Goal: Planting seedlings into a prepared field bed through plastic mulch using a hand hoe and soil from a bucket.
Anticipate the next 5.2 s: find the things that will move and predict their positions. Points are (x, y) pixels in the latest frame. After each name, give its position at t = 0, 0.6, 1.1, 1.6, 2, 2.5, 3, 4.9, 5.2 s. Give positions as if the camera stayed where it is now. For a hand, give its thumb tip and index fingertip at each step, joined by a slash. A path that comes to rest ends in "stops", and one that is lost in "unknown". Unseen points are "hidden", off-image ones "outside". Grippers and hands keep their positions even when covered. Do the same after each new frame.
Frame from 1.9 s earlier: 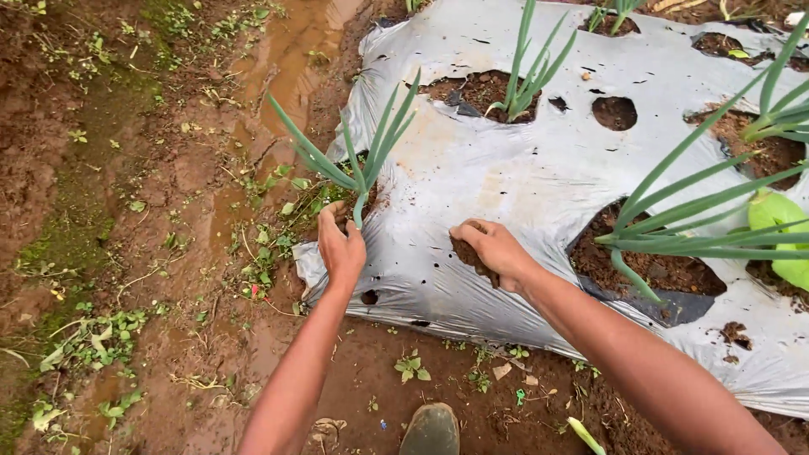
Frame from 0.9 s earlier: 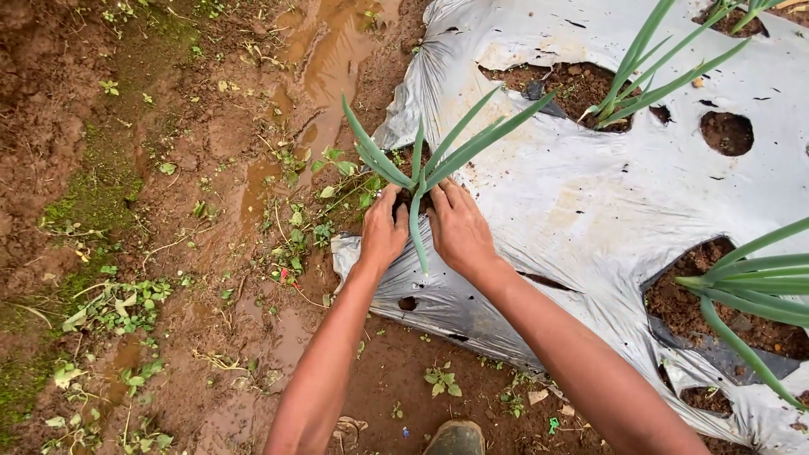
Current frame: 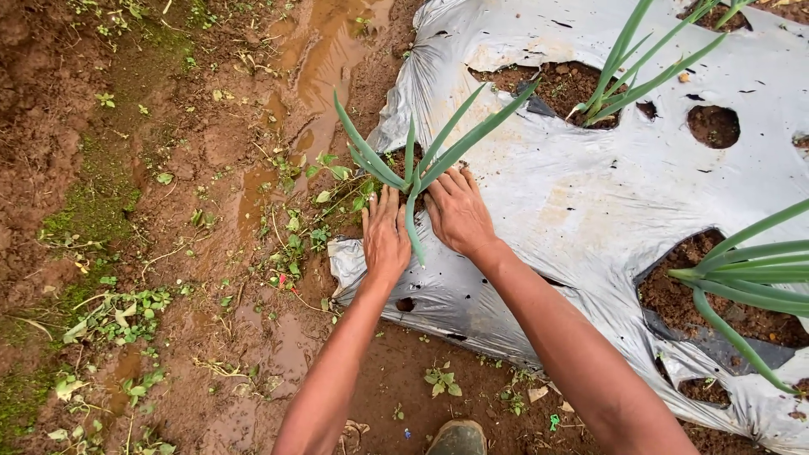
left hand: (404, 211)/(395, 186) (405, 221)/(399, 195) (430, 239)/(419, 211) (490, 261)/(485, 253) (603, 357)/(603, 354) outside outside outside outside
right hand: (426, 197)/(422, 180) (426, 217)/(421, 200) (434, 215)/(431, 193) (493, 303)/(488, 287) outside outside outside unknown

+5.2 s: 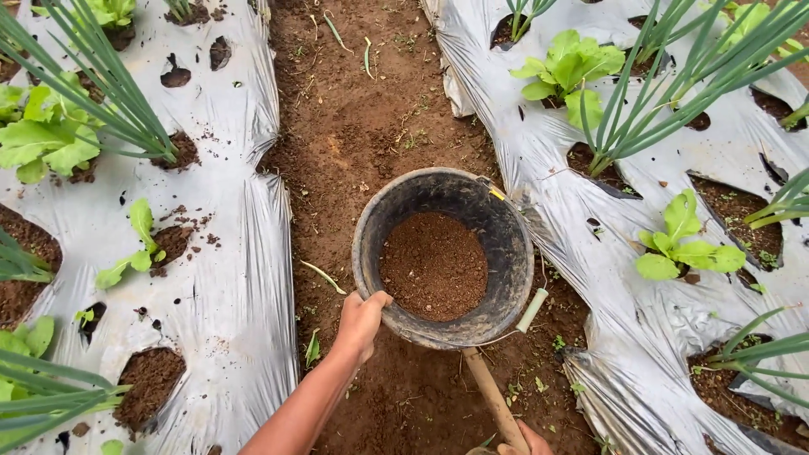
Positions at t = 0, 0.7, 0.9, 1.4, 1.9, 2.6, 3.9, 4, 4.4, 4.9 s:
wooden-handled hand hoe: (484, 383) (573, 415) (589, 451) outside outside outside outside stops
left hand: (389, 299)/(385, 301) (405, 313)/(411, 317) (404, 321)/(405, 323) (419, 319)/(412, 321) (534, 433)/(536, 432) outside outside outside outside outside
right hand: (497, 427)/(507, 415) outside outside outside outside outside outside outside outside outside

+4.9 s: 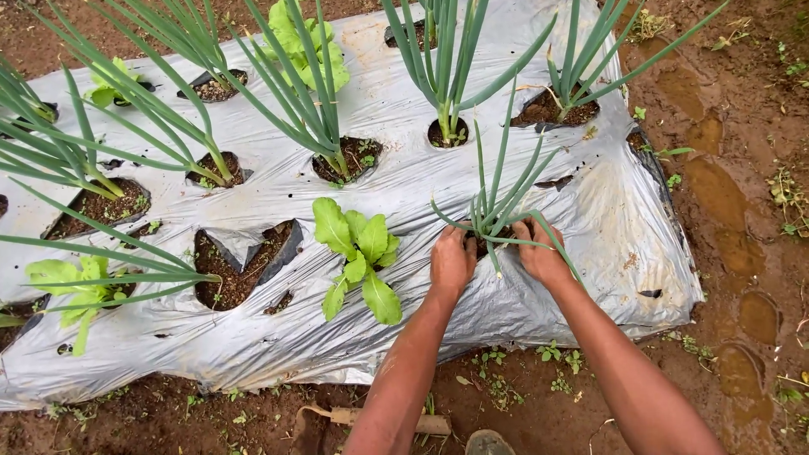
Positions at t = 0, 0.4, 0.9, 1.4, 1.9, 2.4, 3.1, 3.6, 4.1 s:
left hand: (470, 245)/(473, 232) (468, 243)/(473, 239) (467, 246)/(468, 243) (470, 243)/(473, 230) (472, 242)/(475, 239) (470, 243)/(470, 244) (464, 224)/(462, 223) (462, 249)/(464, 245) (487, 278)/(483, 282)
right hand: (518, 222)/(515, 228) (496, 246)/(499, 242) (502, 241)/(507, 241) (512, 231)/(510, 235) (510, 232)/(510, 236) (515, 230)/(511, 235) (517, 229)/(515, 233) (517, 229)/(515, 232) (529, 244)/(524, 244)

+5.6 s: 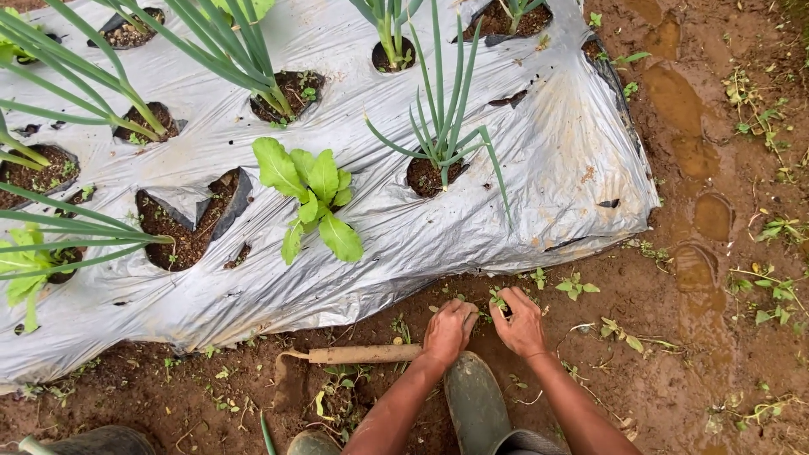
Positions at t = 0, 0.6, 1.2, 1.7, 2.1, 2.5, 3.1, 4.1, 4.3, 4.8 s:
black plastic bucket of soil: (95, 444) (95, 444) (95, 444) (95, 444) (95, 444) (95, 444) (95, 444) (95, 444) (95, 444) outside
wooden-handled hand hoe: (339, 355) (339, 355) (339, 355) (339, 355) (321, 354) (330, 356) (342, 371) (335, 393) stops
left hand: (474, 316)/(475, 314) (442, 311)/(442, 290) (459, 310)/(457, 303) (460, 334)/(455, 326) (426, 324)/(419, 322) (385, 358)/(385, 347) (397, 373)/(381, 354) (262, 344)/(249, 357) (205, 401)/(195, 408) outside
right hand: (493, 304)/(494, 303) (461, 302)/(456, 295) (478, 324)/(474, 312) (471, 326)/(467, 309) (481, 348)/(473, 339) (407, 331)/(401, 314) (400, 336)/(396, 333) (335, 362)/(348, 357) (292, 354)/(290, 352) outside

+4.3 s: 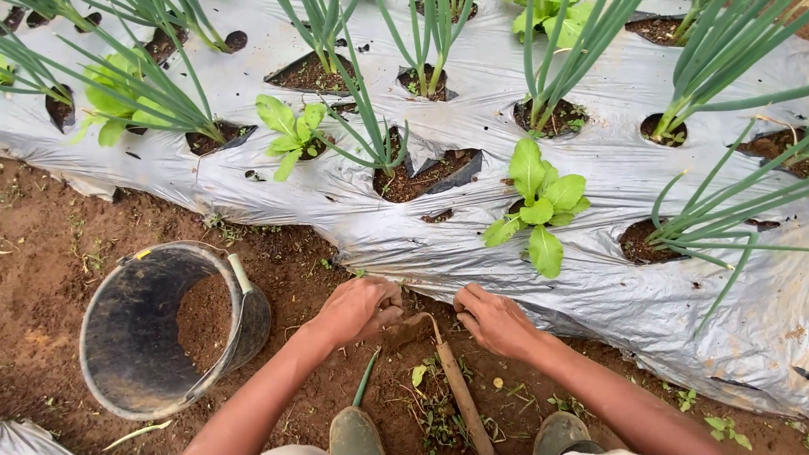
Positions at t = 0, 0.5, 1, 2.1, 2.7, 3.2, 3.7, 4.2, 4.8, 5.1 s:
black plastic bucket of soil: (171, 329) (170, 330) (217, 317) (246, 309) stops
left hand: (394, 311)/(384, 312) (215, 357)/(217, 357) (194, 375)/(198, 377) (234, 348)/(229, 340) (309, 267)/(310, 275) (559, 275)/(551, 268) (610, 255)/(612, 244) (625, 263)/(633, 251) (572, 251)/(571, 240) (514, 255)/(506, 249)
right hand: (461, 318)/(458, 316) (243, 315)/(196, 316) (286, 338)/(293, 335) (285, 331)/(295, 317) (346, 278)/(352, 290) (554, 290)/(558, 309) (621, 237)/(631, 238) (649, 263)/(638, 261) (594, 241)/(594, 238) (545, 252)/(542, 245)

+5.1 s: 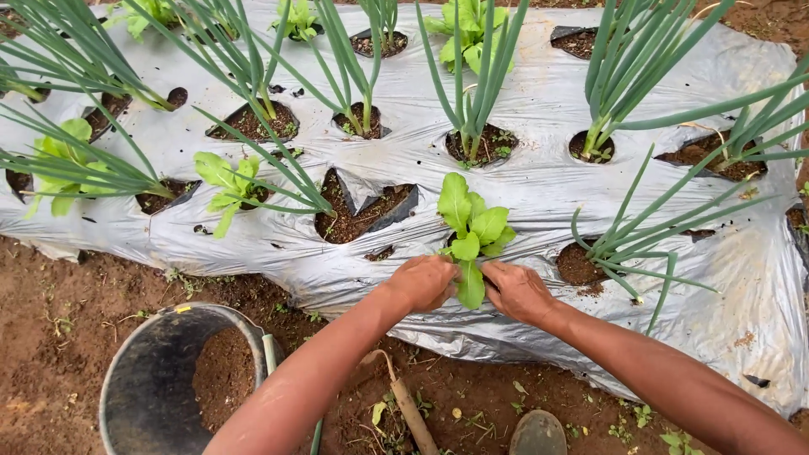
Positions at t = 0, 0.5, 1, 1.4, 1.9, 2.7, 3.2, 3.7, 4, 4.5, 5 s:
left hand: (455, 290)/(449, 283) (301, 293)/(293, 291) (224, 336)/(219, 342) (249, 330)/(246, 331) (225, 329)/(226, 341) (537, 250)/(533, 254) (669, 207)/(678, 193) (684, 206)/(690, 187) (682, 204)/(689, 186) stops
right hand: (486, 284)/(482, 277) (345, 322)/(347, 318) (236, 372)/(239, 356) (259, 387)/(258, 365) (197, 366)/(229, 372) (578, 322)/(597, 342) (766, 198)/(747, 203) (767, 149)/(746, 144) (745, 180)/(742, 175) (725, 159)/(734, 155) (734, 168)/(736, 168)

